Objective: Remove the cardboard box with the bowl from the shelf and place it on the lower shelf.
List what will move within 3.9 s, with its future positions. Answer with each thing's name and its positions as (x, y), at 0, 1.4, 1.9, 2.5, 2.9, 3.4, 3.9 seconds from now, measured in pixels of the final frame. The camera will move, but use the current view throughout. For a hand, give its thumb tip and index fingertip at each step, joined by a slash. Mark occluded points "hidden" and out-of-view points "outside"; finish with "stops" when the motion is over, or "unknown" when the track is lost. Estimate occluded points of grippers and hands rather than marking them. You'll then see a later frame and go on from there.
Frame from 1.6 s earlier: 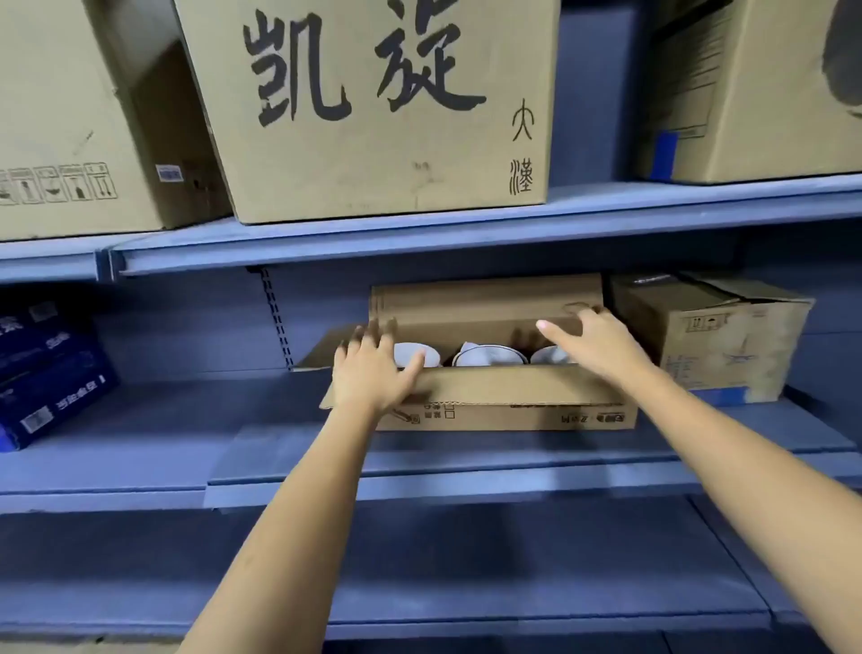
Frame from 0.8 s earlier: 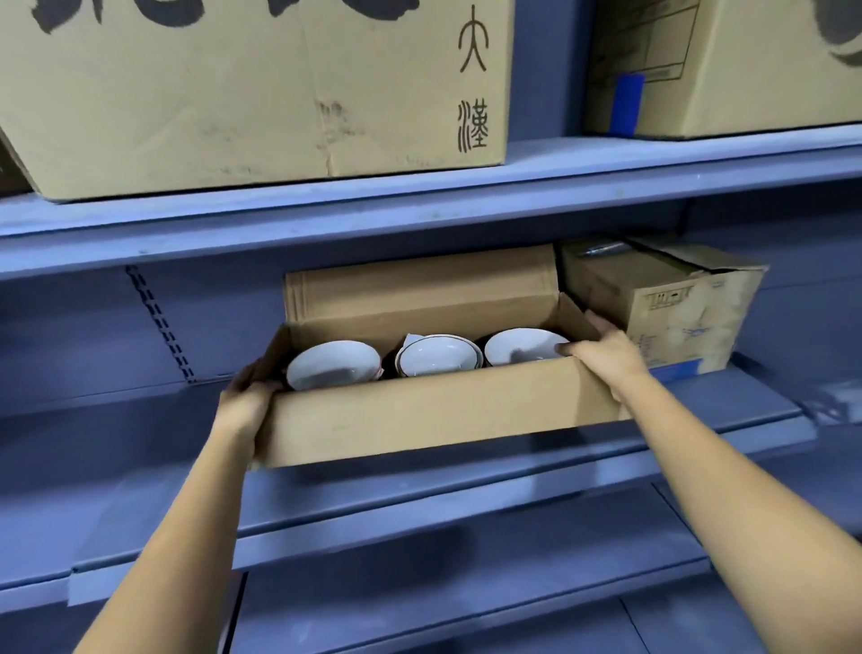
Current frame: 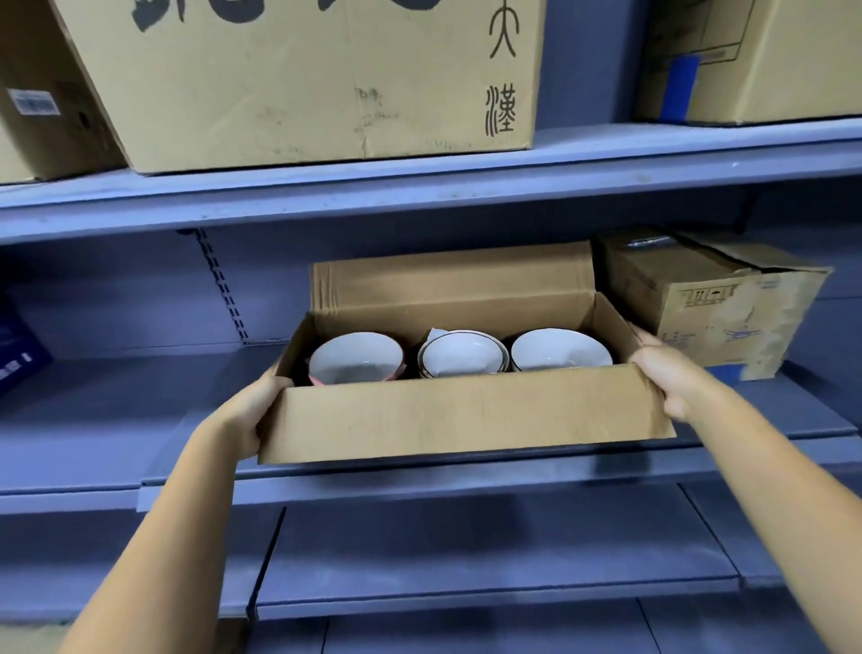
open cardboard box with bowls: (461, 371) outside outside hidden outside outside outside
left hand: (292, 386)/(308, 355) outside/(394, 567) outside outside outside outside outside
right hand: (613, 347)/(608, 319) outside unknown

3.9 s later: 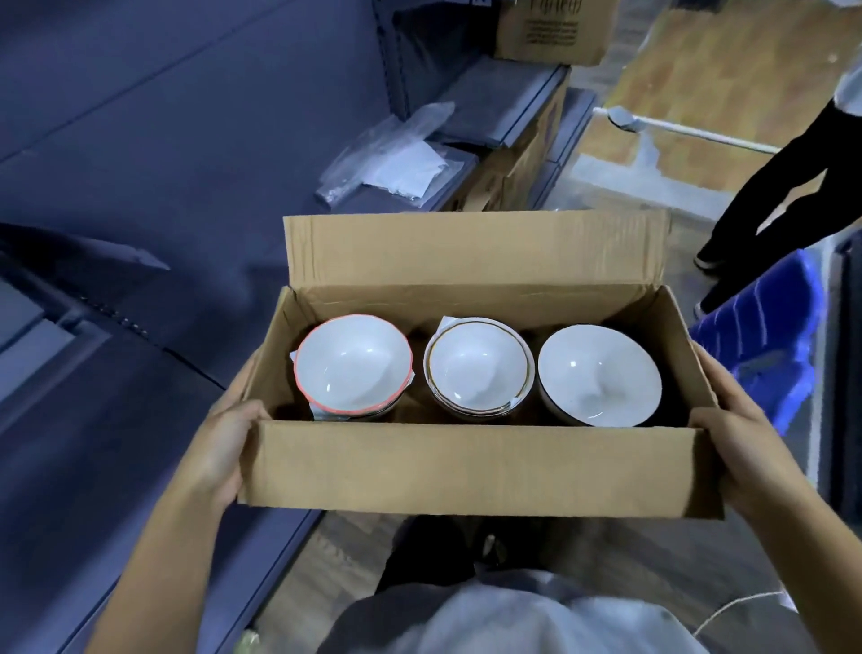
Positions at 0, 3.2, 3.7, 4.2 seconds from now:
open cardboard box with bowls: (478, 375) hidden (356, 247) (352, 227)

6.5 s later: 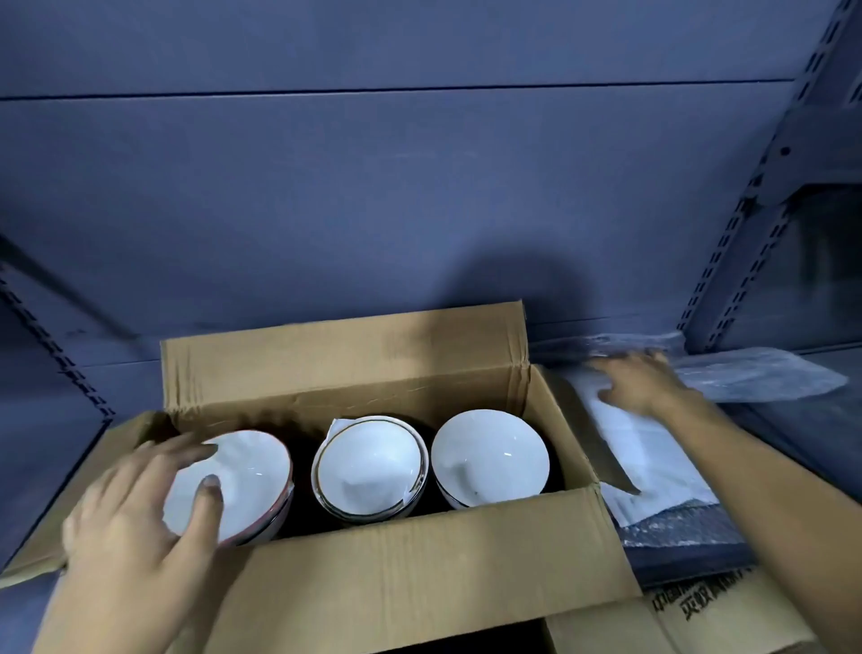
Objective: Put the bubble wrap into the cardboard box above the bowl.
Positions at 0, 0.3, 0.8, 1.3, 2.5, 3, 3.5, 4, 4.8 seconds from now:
long clear plastic wrap with print: (707, 376) (700, 319) (447, 368) (354, 384) (352, 383) (348, 404) (352, 417) (355, 420) (369, 415)
left hand: (204, 482)/(219, 448) (271, 442)/(274, 435) (360, 354)/(325, 227) (225, 377)/(253, 357) (219, 409)/(203, 399) (141, 479)/(170, 461) (237, 407)/(235, 433) (232, 419)/(219, 412) (358, 409)/(368, 407)
right hand: (600, 385)/(582, 356) (689, 304)/(676, 296) (350, 307)/(346, 275) (430, 367)/(403, 303) (499, 378)/(478, 382) (487, 397)/(474, 404) (473, 386)/(488, 398) (466, 393)/(472, 408) (371, 403)/(377, 414)

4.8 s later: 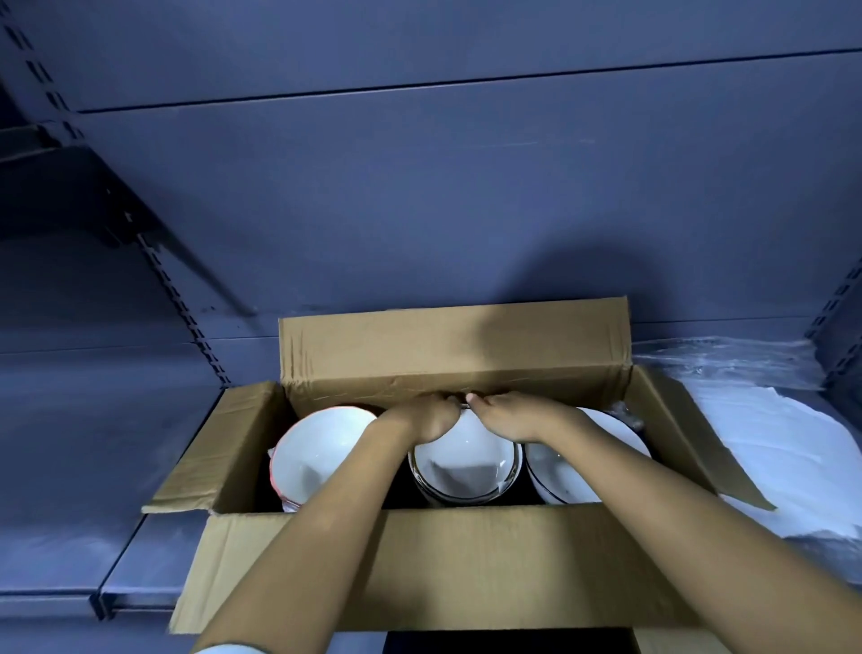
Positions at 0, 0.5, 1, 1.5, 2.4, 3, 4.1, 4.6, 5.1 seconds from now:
long clear plastic wrap with print: (465, 403) (523, 427) (517, 424) (525, 427) stops
smaller clear plastic wrap: (727, 363) (727, 363) (727, 363) (727, 363) (744, 315) (537, 334) (494, 503) (498, 510) hidden
left hand: (453, 397)/(459, 395) (346, 383)/(340, 395) (321, 402)/(306, 416) (553, 358)/(562, 331) (581, 364)/(594, 340) (502, 316)/(513, 326) (413, 496)/(438, 511) (443, 496)/(442, 505) (448, 497)/(437, 468)
right hand: (466, 392)/(467, 403) (569, 360)/(585, 382) (578, 358)/(593, 374) (661, 348)/(652, 327) (731, 302)/(740, 306) (551, 314)/(558, 314) (552, 493)/(518, 499) (552, 475)/(600, 541) (583, 460)/(605, 527)

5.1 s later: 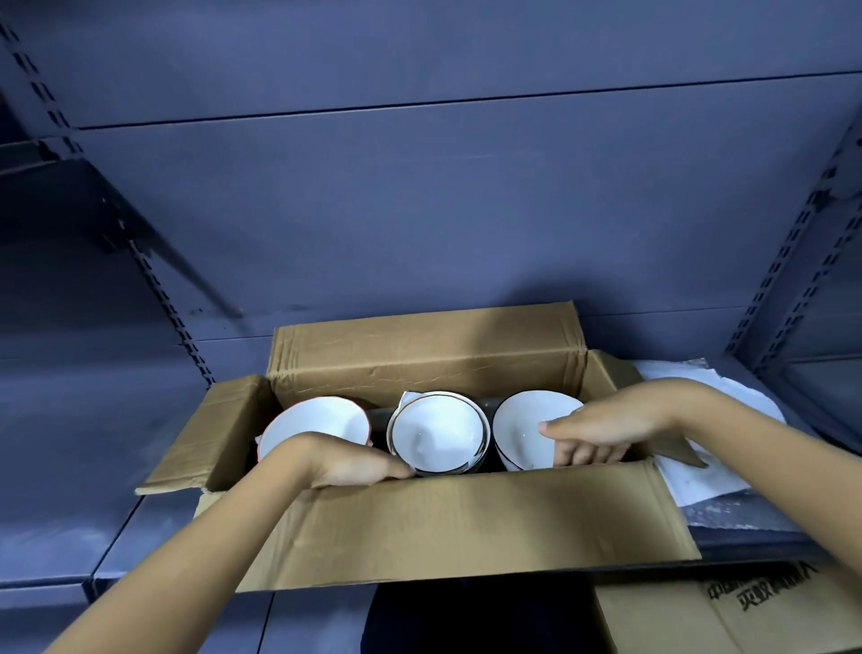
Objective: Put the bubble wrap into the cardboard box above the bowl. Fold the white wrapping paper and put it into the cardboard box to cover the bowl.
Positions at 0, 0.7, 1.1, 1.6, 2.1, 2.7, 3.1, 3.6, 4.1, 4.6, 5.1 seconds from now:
white wrapping paper sheet: (707, 432) (707, 432) (707, 432) (707, 432) (707, 432) (700, 426) (730, 316) (570, 312) (538, 330) (540, 350) (531, 373)
left hand: (421, 469)/(413, 449) (396, 463)/(389, 476) (350, 471)/(357, 491) (364, 484)/(361, 498) (561, 408)/(588, 405) (689, 444)/(646, 426) (677, 448)/(644, 431) (511, 390)/(524, 369) (485, 326)/(493, 322) (470, 375)/(490, 361) (487, 390)/(494, 384)
right hand: (536, 427)/(559, 487) (544, 445)/(574, 495) (449, 450)/(463, 486) (443, 472)/(460, 496) (706, 422)/(674, 394) (700, 435)/(685, 416) (768, 349)/(768, 365) (632, 318)/(606, 309) (594, 309)/(558, 308) (588, 324)/(558, 323) (583, 367)/(560, 364)

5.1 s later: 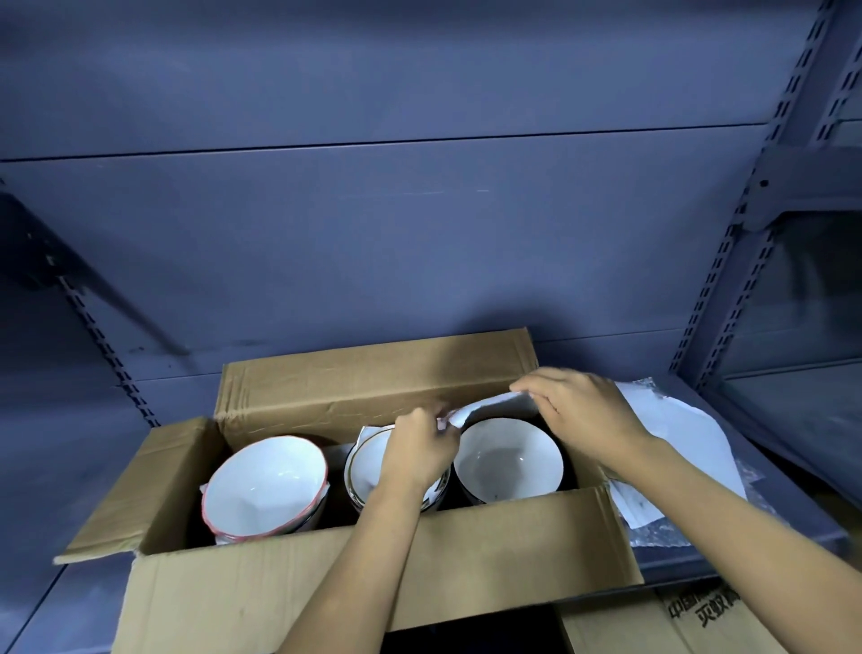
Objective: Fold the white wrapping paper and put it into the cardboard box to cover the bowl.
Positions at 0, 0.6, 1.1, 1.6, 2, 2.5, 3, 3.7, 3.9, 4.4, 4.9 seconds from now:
white wrapping paper sheet: (488, 403) (498, 429) (489, 435) (490, 431) (495, 436) (510, 443) (507, 441) (515, 440) (488, 440) stops
second white wrapping paper sheet: (667, 434) (667, 434) (667, 434) (667, 434) (667, 434) (667, 434) (667, 434) (667, 434) (667, 434) (666, 403) (728, 284)
left hand: (446, 421)/(453, 414) (483, 451)/(479, 414) (495, 454)/(479, 417) (504, 443)/(480, 405) (522, 438)/(483, 409) (492, 456)/(506, 405) (519, 456)/(505, 409) (527, 422)/(534, 405) (577, 411)/(593, 400) (626, 443)/(596, 451) (627, 443)/(603, 448)
right hand: (537, 395)/(515, 393) (524, 442)/(507, 410) (488, 416)/(496, 429) (485, 406)/(496, 435) (489, 410)/(490, 411) (551, 422)/(504, 406) (541, 425)/(519, 404) (578, 402)/(558, 379) (647, 399)/(634, 378) (621, 432)/(624, 393) (697, 343)/(672, 343)

